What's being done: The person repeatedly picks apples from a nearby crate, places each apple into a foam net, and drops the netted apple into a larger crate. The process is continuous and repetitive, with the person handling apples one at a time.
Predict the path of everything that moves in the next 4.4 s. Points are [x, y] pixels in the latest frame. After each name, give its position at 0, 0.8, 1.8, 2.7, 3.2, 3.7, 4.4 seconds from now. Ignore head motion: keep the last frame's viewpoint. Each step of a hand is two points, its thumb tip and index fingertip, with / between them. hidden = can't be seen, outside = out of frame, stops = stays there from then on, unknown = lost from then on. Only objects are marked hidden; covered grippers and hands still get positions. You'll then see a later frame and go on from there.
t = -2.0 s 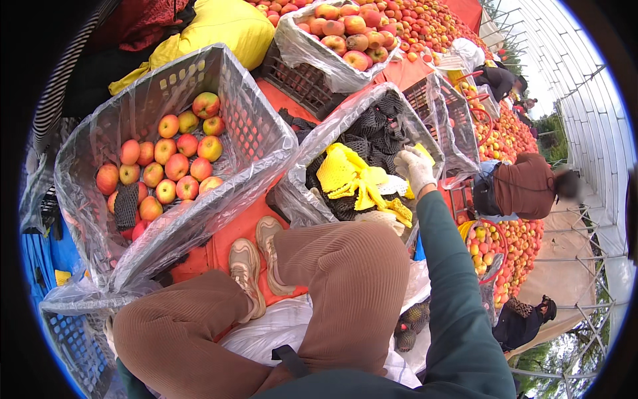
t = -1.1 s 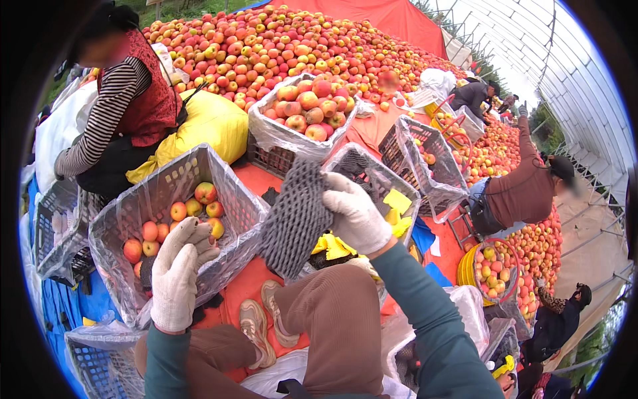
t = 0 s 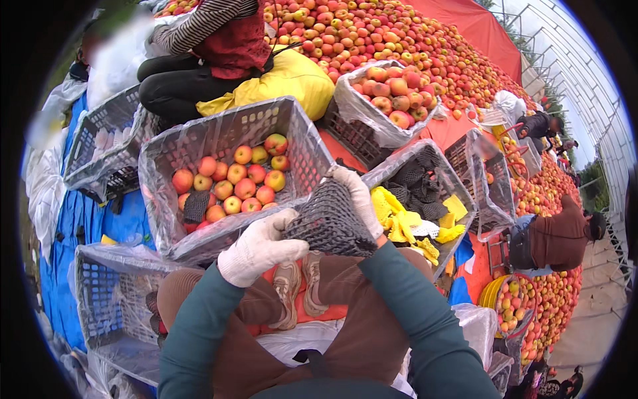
red-yellow apple: [269, 207] [269, 207] [279, 224] [295, 201] [273, 220] [281, 204] [236, 170]
black foam net: [329, 221] [350, 248] [338, 258] [272, 193] [272, 191] [318, 187] [234, 169]
left hand: [306, 247]/[310, 232] [303, 297]/[307, 266] [286, 250]/[304, 252] [303, 227]/[293, 208] [233, 221]/[261, 195] [264, 209]/[271, 176] [200, 173]/[222, 157]
right hand: [335, 172]/[325, 178] [264, 245]/[262, 253] [269, 220]/[280, 219] [300, 188]/[296, 178] [267, 249]/[255, 225] [337, 173]/[347, 170] [300, 182]/[301, 168]

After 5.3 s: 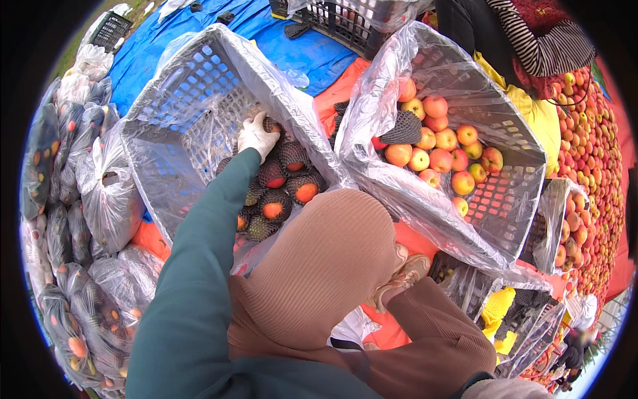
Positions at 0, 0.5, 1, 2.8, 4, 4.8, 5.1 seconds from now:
black foam net: hidden hidden hidden [536, 299] [545, 353] [535, 361] [529, 336]
left hand: [277, 134]/[264, 113] [284, 100]/[275, 91] [546, 275]/[549, 271] [522, 284]/[523, 272] [523, 371]/[531, 372] outside/[497, 398] outside/[493, 382]

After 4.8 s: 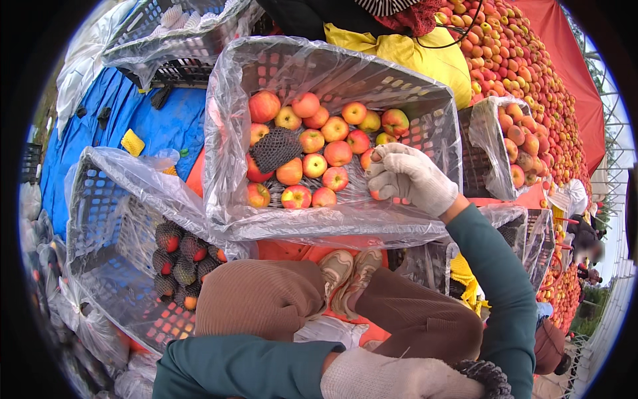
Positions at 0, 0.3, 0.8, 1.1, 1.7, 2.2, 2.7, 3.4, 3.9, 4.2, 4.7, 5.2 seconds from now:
red-yellow apple: [335, 179] [340, 180] [355, 159] [530, 222] outside outside [133, 252] hidden hidden hidden [145, 262] [145, 262]
black foam net: [483, 379] [473, 354] [465, 242] [456, 244] outside outside [128, 254] hidden hidden hidden [145, 262] [145, 262]
black foam net: hidden hidden hidden hidden hidden hidden hidden hidden [494, 253] [499, 250] [448, 339] [485, 347]
left hand: outside outside [461, 250]/[470, 232] [452, 203]/[472, 199] outside outside/[298, 397] [132, 240]/[129, 230] [150, 260]/[140, 238] [311, 242]/[338, 218] [449, 332]/[465, 316] [466, 328]/[473, 292] [465, 353]/[469, 344]
right hand: [390, 174]/[382, 170] [338, 179]/[347, 177] [364, 157]/[358, 152] [517, 239]/[529, 178] outside/[338, 390] outside [413, 356]/[413, 359] [516, 303]/[516, 301] [488, 254]/[485, 255] [510, 261]/[511, 257] [468, 307]/[471, 295] [511, 277]/[502, 272]

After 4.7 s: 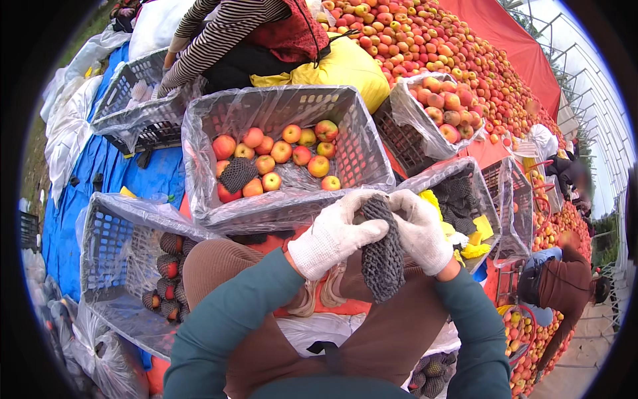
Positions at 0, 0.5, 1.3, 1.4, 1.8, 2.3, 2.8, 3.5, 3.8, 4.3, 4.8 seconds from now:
red apple: [318, 166] [318, 166] [318, 166] [313, 168] [315, 168] [320, 167] [307, 294] [330, 372] [296, 396] [241, 316] [141, 272]
black foam net: [381, 249] [395, 225] [372, 236] [346, 213] [333, 192] [290, 169] [297, 333] [321, 340] [293, 361] [238, 310] [141, 269]
left hand: [381, 226]/[380, 202] [339, 210]/[343, 205] [358, 274]/[372, 275] [356, 238]/[373, 196] [336, 198]/[351, 193] [300, 165]/[324, 159] [264, 302]/[305, 259] outside/[320, 339] outside/[300, 350] [239, 336]/[218, 287] [132, 277]/[125, 250]
right hand: [381, 214]/[381, 206] [405, 174]/[390, 172] [319, 155]/[323, 147] [312, 163]/[317, 151] [311, 169]/[316, 156] [317, 198]/[333, 142] [324, 320]/[337, 261] [309, 360]/[295, 343] [341, 347]/[335, 337] [296, 328]/[298, 322] [340, 288]/[341, 286]

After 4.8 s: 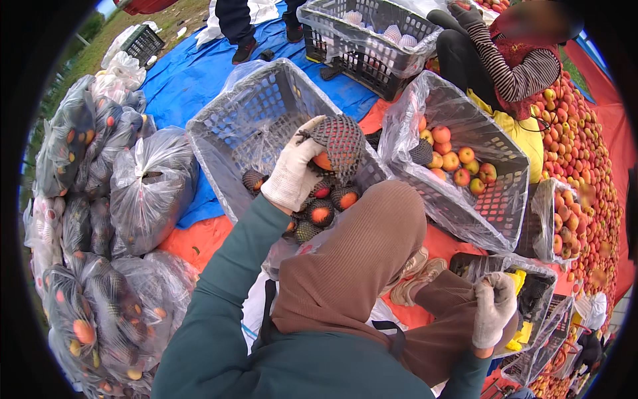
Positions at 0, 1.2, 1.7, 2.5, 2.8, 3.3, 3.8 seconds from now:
black foam net: hidden hidden [537, 291] [455, 305] [456, 307] [458, 301] hidden
left hand: [323, 145]/[329, 120] [329, 93]/[334, 87] [485, 214]/[492, 222] [471, 286]/[479, 272] [461, 282]/[470, 273] [466, 282]/[463, 277] [447, 263]/[445, 261]
right hand: [482, 285]/[486, 284] [518, 311]/[521, 312] [538, 291]/[542, 293] [471, 288]/[473, 276] [467, 288]/[472, 277] [464, 282]/[468, 281] [450, 286]/[435, 269]

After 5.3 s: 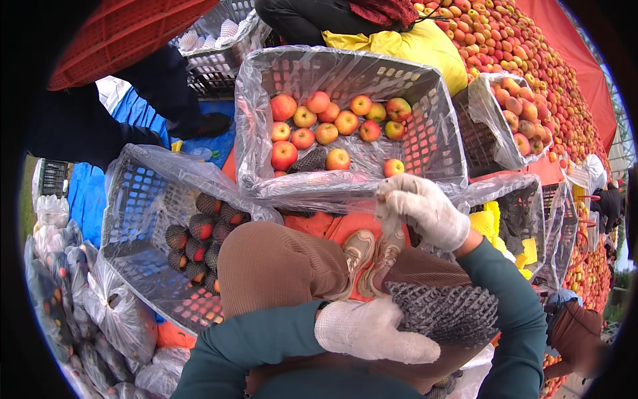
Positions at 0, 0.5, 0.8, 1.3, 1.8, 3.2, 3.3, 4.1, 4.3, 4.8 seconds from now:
orange-yellow apple: [338, 160] [341, 163] [350, 140] [386, 250] outside [166, 224] [169, 215] hidden hidden hidden
black foam net: [442, 313] [391, 249] [364, 209] [356, 202] [364, 370] [170, 211] [172, 206] hidden hidden hidden
left hand: [437, 355]/[463, 316] [382, 282]/[390, 256] [371, 228]/[369, 208] [363, 227]/[394, 209] outside/[374, 362] [159, 214]/[161, 207] [162, 208]/[160, 205] [173, 198]/[170, 188] [155, 198]/[164, 184] [357, 273]/[368, 245]
right hand: [390, 198]/[381, 196] [335, 166]/[336, 157] [347, 137]/[349, 130] [393, 272]/[420, 223] [360, 373]/[338, 339] [431, 295]/[431, 289] [461, 295]/[459, 292] [504, 306]/[505, 302] [477, 308]/[485, 301] [459, 305]/[463, 301]

